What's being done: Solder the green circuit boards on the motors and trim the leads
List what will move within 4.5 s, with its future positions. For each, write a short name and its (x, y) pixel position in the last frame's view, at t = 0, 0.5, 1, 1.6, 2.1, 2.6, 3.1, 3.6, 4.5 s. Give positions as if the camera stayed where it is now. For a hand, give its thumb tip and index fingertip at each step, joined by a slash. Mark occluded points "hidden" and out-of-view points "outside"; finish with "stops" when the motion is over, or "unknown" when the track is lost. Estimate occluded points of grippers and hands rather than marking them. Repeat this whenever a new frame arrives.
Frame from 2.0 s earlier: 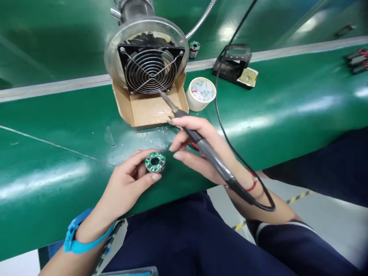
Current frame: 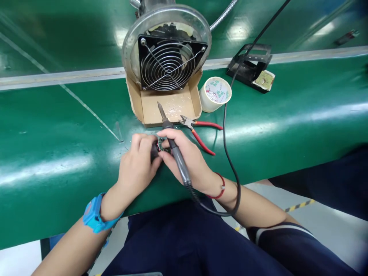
soldering iron: (175, 151) (173, 157) (204, 153) (208, 152) (208, 150) (210, 150) (212, 146) (217, 142) (225, 135)
solder wire: (81, 102) (69, 111) (79, 123) (95, 128) (98, 128) (96, 131) (96, 129) (98, 130) (106, 132)
motor with green circuit board: (159, 146) (152, 152) (161, 142) stops
left hand: (154, 153)/(153, 139) (154, 165)/(150, 127) (146, 149)/(151, 149) (146, 147)/(149, 150) (148, 146)/(151, 148) (153, 148)/(157, 141) (154, 149)/(161, 137) (154, 147)/(161, 132) (156, 146)/(163, 135)
right hand: (162, 151)/(153, 137) (155, 153)/(143, 141) (186, 152)/(183, 139) (192, 151)/(189, 146) (192, 149)/(189, 144) (191, 149)/(189, 143) (191, 146)/(188, 142) (196, 141)/(193, 137) (202, 135)/(199, 132)

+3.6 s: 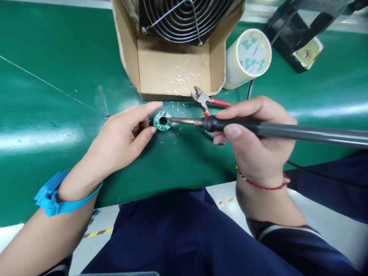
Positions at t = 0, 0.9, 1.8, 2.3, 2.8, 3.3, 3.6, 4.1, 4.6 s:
soldering iron: (259, 129) (280, 119) (273, 115) (231, 106) (222, 124) (224, 130) (220, 131) (227, 99) (249, 100)
red-handled cutters: (208, 103) (208, 103) (208, 103) (209, 106) (203, 130) (205, 136) (205, 141) (213, 102) (230, 98)
solder wire: (57, 90) (72, 96) outside outside (12, 56) (48, 66) (61, 66) outside outside
motor with green circuit board: (163, 121) (162, 122) (161, 123) (161, 123) (164, 123) (169, 129) (173, 130) (169, 118) (170, 106)
motor with green circuit board: hidden hidden outside (73, 61) (78, 67) stops
left hand: (151, 128)/(162, 108) (154, 127)/(165, 113) outside (93, 87)/(71, 45) (162, 132)/(164, 115) (172, 141)/(164, 122) (174, 141)/(166, 123) (166, 137)/(164, 98) (167, 133)/(165, 100)
right hand: (219, 124)/(215, 118) (233, 116)/(229, 110) (247, 115)/(245, 97) (196, 128)/(214, 97) (210, 134)/(205, 120) (207, 142)/(202, 125) (211, 142)/(200, 129) (199, 115)/(210, 94) (229, 103)/(230, 88)

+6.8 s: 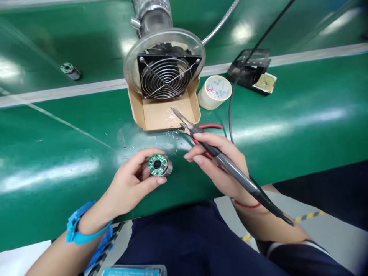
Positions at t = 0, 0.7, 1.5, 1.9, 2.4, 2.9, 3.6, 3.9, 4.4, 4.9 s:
soldering iron: (221, 159) (196, 154) (184, 163) (184, 153) (178, 154) (210, 165) (211, 163) (209, 159) stops
solder wire: (66, 123) (91, 147) (87, 144) (78, 126) (87, 125) (105, 118) (105, 139) stops
motor with green circuit board: (159, 165) (167, 173) (166, 175) (165, 160) (164, 148) stops
left hand: (165, 176)/(162, 155) (167, 184)/(175, 158) (171, 183)/(175, 162) (165, 166)/(167, 154) (145, 153)/(146, 143) (148, 153)/(155, 142) (158, 155)/(164, 140) (160, 155)/(167, 141) (160, 154)/(167, 142) (162, 156)/(166, 137)
right hand: (194, 157)/(192, 137) (167, 160)/(156, 137) (167, 163)/(150, 151) (161, 163)/(161, 136) (170, 152)/(157, 138) (192, 164)/(189, 157) (192, 161)/(189, 153) (193, 157)/(190, 152) (193, 158)/(191, 154) unknown

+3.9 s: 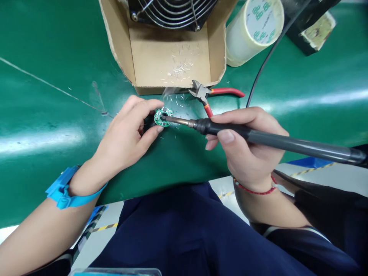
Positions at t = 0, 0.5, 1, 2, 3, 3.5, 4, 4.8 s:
soldering iron: (247, 135) (249, 138) (237, 134) (226, 130) (233, 89) (251, 101) (249, 99) (266, 115)
red-handled cutters: (209, 97) (209, 97) (209, 97) (206, 126) (204, 88) (211, 96) stops
solder wire: (55, 87) (61, 89) (58, 90) (35, 81) hidden hidden outside outside
motor with green circuit board: (163, 117) (163, 117) (165, 115) (174, 127) hidden hidden hidden hidden
motor with green circuit board: hidden hidden hidden hidden outside outside outside (106, 132)
left hand: (156, 127)/(167, 107) (156, 126)/(166, 108) (159, 129)/(165, 101) (169, 136)/(163, 119) outside outside outside (107, 139)/(108, 120)

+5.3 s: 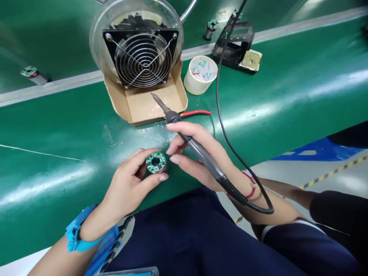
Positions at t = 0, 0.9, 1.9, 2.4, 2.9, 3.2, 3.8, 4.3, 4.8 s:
soldering iron: (198, 150) (179, 151) (156, 154) (196, 143) (201, 151) (201, 151) (199, 148) (211, 112) (206, 116)
red-handled cutters: (187, 116) (187, 116) (187, 116) (187, 116) (187, 116) (187, 116) (187, 116) (187, 116) (187, 128)
solder wire: (46, 154) (67, 149) (57, 130) (64, 134) (80, 136) (83, 137) (88, 137) (83, 135) (83, 135)
motor with green circuit board: (156, 163) (160, 167) (143, 155) (154, 142) stops
left hand: (168, 172)/(164, 155) (174, 173)/(165, 158) (143, 163)/(142, 128) (138, 148)/(141, 150) (141, 147)/(145, 150) (144, 147)/(148, 143) (149, 149)/(154, 136) (152, 151)/(152, 130) (155, 151)/(151, 139)
right hand: (172, 157)/(163, 131) (161, 158)/(147, 142) (146, 154)/(131, 146) (179, 144)/(175, 131) (185, 148)/(181, 146) (185, 148)/(182, 146) (183, 143)/(180, 144) (185, 130)/(190, 114) (194, 136)/(191, 123)

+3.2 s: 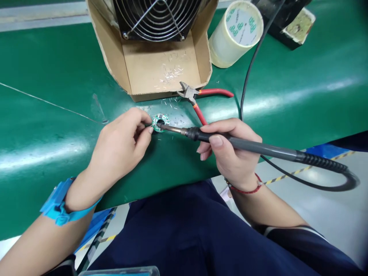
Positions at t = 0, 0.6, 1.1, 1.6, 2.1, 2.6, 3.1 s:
soldering iron: (233, 142) (237, 138) (254, 87) (229, 96) (218, 116) (230, 89) (245, 93)
red-handled cutters: (198, 98) (198, 98) (198, 98) (199, 111) (191, 135) (198, 95) (200, 111)
solder wire: (55, 105) (65, 106) (56, 102) (53, 101) (61, 104) outside outside
motor with green circuit board: (160, 123) (160, 123) (160, 123) (159, 125) (160, 130) (37, 30) outside
left hand: (146, 129)/(151, 124) (151, 132)/(158, 115) (154, 135)/(156, 107) (160, 135)/(155, 119) (160, 137)/(153, 121) (56, 45)/(38, 23) outside
right hand: (207, 136)/(201, 132) (211, 129)/(203, 129) (207, 110)/(214, 89) (206, 122)/(207, 104) (206, 135)/(196, 123) (200, 108)/(213, 83) (235, 87)/(237, 66)

